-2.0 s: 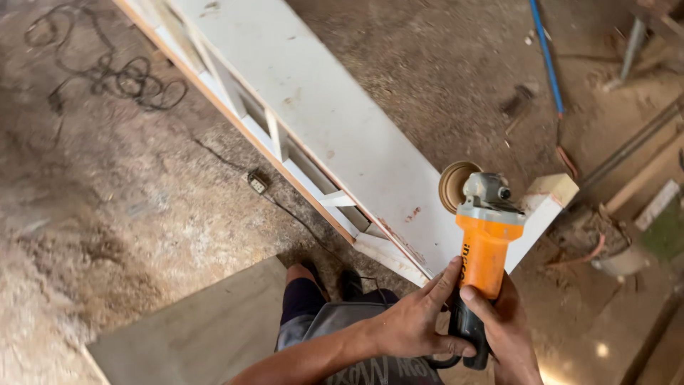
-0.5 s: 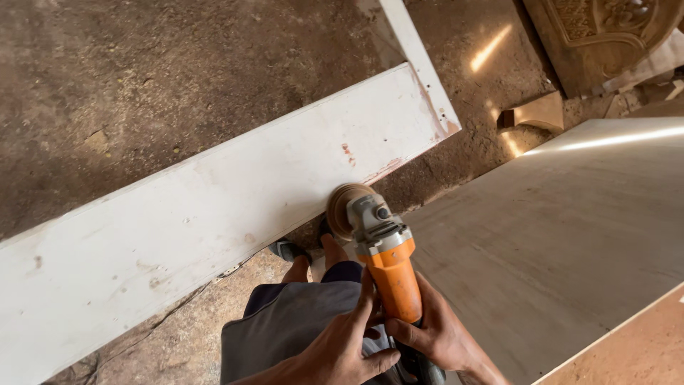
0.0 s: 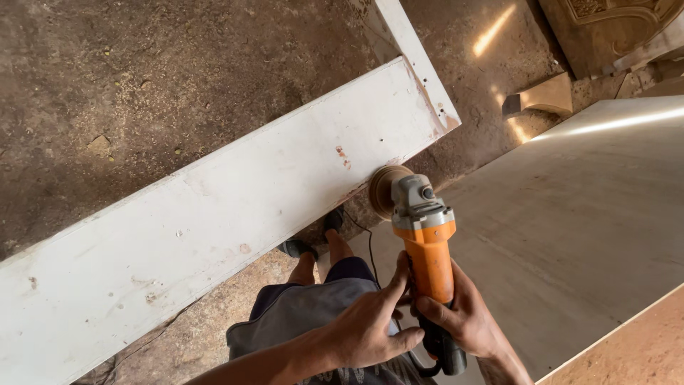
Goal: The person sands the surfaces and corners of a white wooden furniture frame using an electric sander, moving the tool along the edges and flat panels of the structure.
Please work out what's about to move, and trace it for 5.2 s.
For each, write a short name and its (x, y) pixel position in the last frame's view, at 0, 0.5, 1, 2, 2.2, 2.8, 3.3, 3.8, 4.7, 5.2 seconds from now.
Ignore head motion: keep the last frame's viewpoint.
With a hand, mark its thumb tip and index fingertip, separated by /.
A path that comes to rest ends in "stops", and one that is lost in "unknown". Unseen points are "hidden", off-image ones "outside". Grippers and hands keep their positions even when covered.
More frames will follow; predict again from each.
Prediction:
orange electric angle sander: (426, 246) (401, 256) (447, 226) (457, 218) (478, 199) (486, 193) (432, 187) (427, 187) (429, 184) (444, 186)
left hand: (420, 337)/(396, 249) (403, 350)/(383, 261) (442, 311)/(422, 230) (454, 299)/(431, 227) (475, 275)/(455, 205) (484, 273)/(459, 197) (455, 285)/(405, 198) (449, 284)/(400, 197) (449, 284)/(404, 196) (457, 287)/(415, 195)
right hand: (419, 300)/(415, 259) (404, 317)/(395, 271) (443, 276)/(441, 235) (460, 267)/(449, 232) (476, 248)/(466, 210) (476, 238)/(471, 214) (431, 240)/(422, 202) (423, 237)/(417, 205) (427, 235)/(419, 205) (437, 236)/(432, 206)

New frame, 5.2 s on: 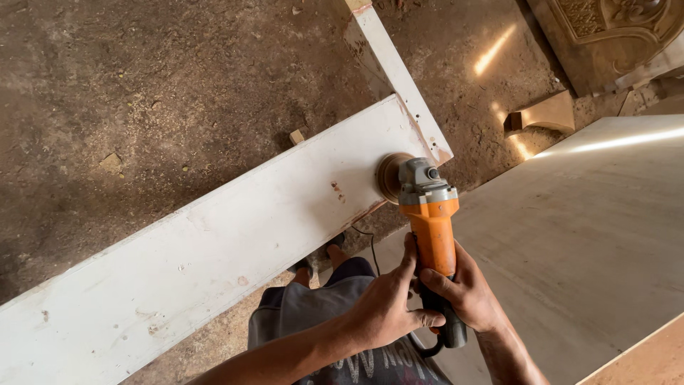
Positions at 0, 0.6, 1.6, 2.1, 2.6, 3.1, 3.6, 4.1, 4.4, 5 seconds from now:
orange electric angle sander: (431, 222) (423, 222) (396, 228) (400, 229) (406, 239) (403, 232) (402, 224) (300, 289) (181, 376) (113, 343)
left hand: (442, 323)/(403, 230) (440, 320)/(398, 228) (424, 330)/(374, 242) (426, 330)/(376, 241) (429, 345)/(381, 255) (427, 335)/(378, 248) (424, 327)/(377, 242) outside outside outside
right hand: (423, 272)/(420, 240) (418, 272)/(414, 240) (396, 281)/(391, 246) (397, 282)/(393, 248) (402, 295)/(397, 260) (398, 287)/(394, 250) (407, 273)/(402, 250) (336, 296)/(331, 269) (255, 354)/(252, 319) outside/(159, 351)

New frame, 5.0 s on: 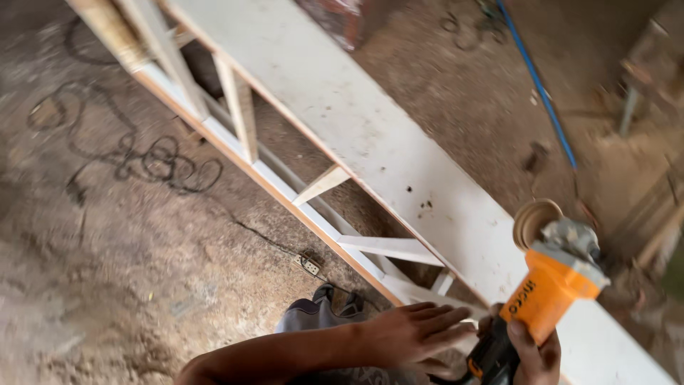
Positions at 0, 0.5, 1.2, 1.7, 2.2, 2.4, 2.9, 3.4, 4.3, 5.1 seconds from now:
orange electric angle sander: (548, 289) (508, 245) (224, 231) (94, 185) (84, 106) (77, 89) (53, 66) (2, 55) outside outside
white wooden furniture frame: (358, 182) (358, 182) (358, 182) (358, 182) (358, 182) (358, 182) (358, 182) (358, 182) (358, 182) outside
left hand: (446, 374)/(467, 321) (394, 339)/(391, 290) (188, 337)/(174, 295) (36, 301)/(29, 268) outside outside outside outside outside outside
right hand: (513, 325)/(511, 306) (478, 290)/(486, 255) (218, 282)/(233, 255) (83, 219)/(108, 198) (63, 131)/(92, 123) (56, 113)/(85, 99) (16, 82)/(47, 80) outside outside outside

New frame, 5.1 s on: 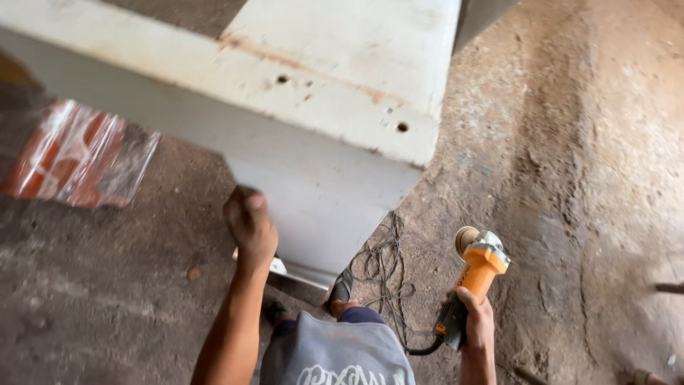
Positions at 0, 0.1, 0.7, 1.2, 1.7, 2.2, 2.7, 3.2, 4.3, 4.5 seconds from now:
orange electric angle sander: (480, 273) (483, 277) (417, 347) (388, 347) (380, 322) (392, 290) (426, 301) (554, 310) outside outside
white wooden furniture frame: (326, 107) (309, 102) (144, 43) (111, 54) (125, 89) (158, 123) (259, 81) stops
left hand: (257, 204)/(261, 210) (238, 197)/(250, 207) (15, 67)/(61, 49) outside/(29, 57) (30, 139)/(40, 126) (67, 196)/(62, 181) (74, 202)/(35, 191) (174, 210)/(125, 192) (448, 143)/(442, 143) (444, 122)/(440, 121)
right hand: (463, 289)/(457, 288) (464, 296)/(460, 294) (389, 351)/(393, 348) (363, 349)/(367, 348) (359, 327)/(365, 325) (369, 299)/(372, 305) (402, 314)/(401, 314) (539, 324)/(523, 317) outside outside

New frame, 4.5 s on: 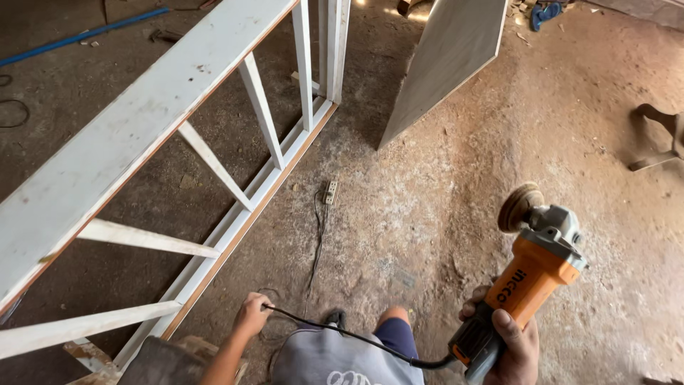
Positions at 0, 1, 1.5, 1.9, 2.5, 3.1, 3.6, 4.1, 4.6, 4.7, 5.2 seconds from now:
orange electric angle sander: (528, 279) outside outside outside outside outside outside outside outside outside outside
left hand: (276, 305)/(272, 302) (341, 97)/(340, 109) outside outside outside outside outside outside outside outside outside
right hand: (501, 313)/(497, 283) outside outside outside outside outside outside outside outside outside outside

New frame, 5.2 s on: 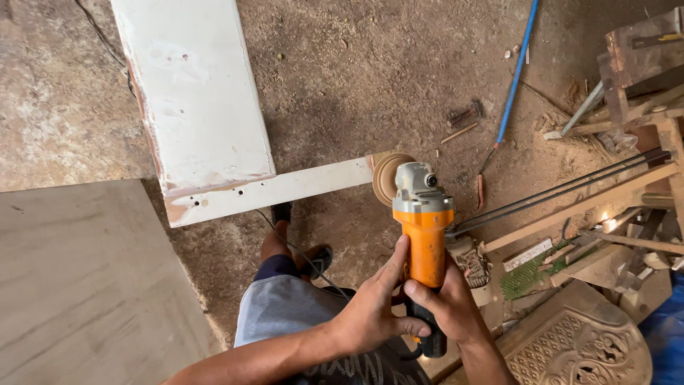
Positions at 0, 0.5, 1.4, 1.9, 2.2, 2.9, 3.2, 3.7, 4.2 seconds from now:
orange electric angle sander: (424, 235) (428, 231) (415, 236) (422, 228) (418, 220) (428, 222) (437, 225) (418, 232) (443, 230)
left hand: (429, 335)/(400, 231) (432, 331)/(401, 228) (429, 331)/(391, 233) (439, 325)/(401, 226) (438, 317)/(394, 220) (445, 319)/(403, 220) (445, 326)/(411, 222) (435, 329)/(392, 233) (447, 329)/(416, 228)
right hand: (411, 283)/(414, 242) (413, 280)/(414, 245) (408, 284)/(409, 244) (412, 277)/(411, 240) (411, 268)/(409, 230) (417, 269)/(417, 230) (428, 269)/(427, 231) (412, 275)/(408, 243) (433, 272)/(432, 237)

